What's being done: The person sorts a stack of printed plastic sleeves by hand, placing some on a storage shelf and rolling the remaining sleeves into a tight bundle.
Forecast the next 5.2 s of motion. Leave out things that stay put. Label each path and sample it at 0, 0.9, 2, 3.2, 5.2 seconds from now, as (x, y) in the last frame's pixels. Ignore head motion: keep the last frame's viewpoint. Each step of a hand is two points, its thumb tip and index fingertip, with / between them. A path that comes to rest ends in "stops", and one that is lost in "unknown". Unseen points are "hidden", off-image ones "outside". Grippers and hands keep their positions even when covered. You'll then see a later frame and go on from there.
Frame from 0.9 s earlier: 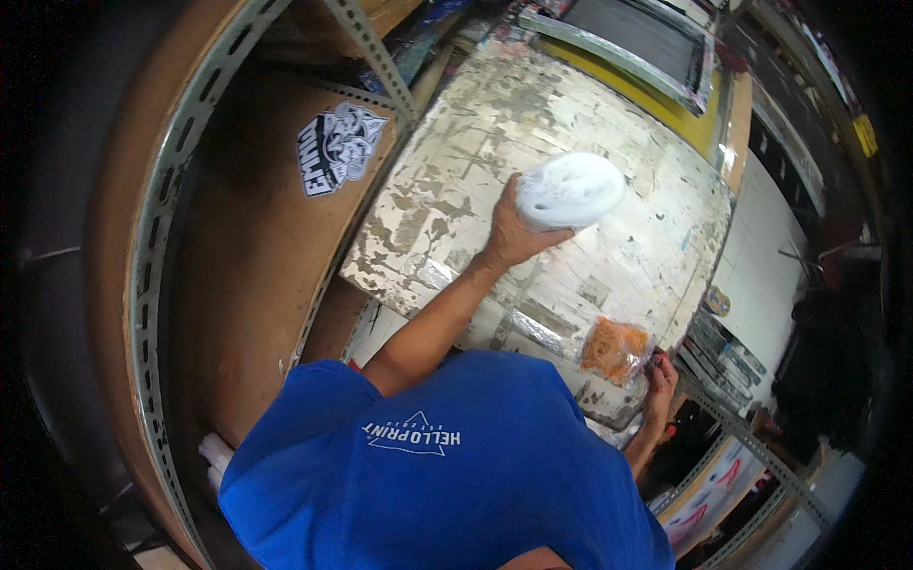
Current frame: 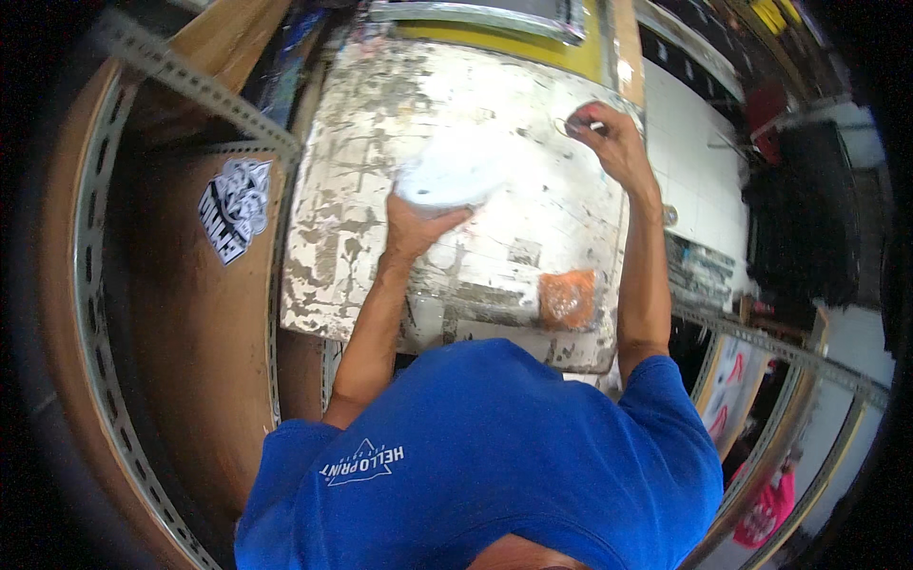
rolled bundle of white printed plastic sleeves: (451, 174) (473, 175) (474, 174) (480, 182) (459, 194)
thin rubber band: (564, 127) (410, 140) hidden hidden hidden
left hand: (469, 216)/(440, 168) (475, 216)/(420, 160) (480, 215)/(435, 168) (478, 216)/(438, 172) (458, 255)/(411, 193)
right hand: (573, 129)/(571, 124) (413, 151)/(403, 144) (528, 192)/(552, 174) (511, 290)/(499, 239) (468, 229)/(471, 176)

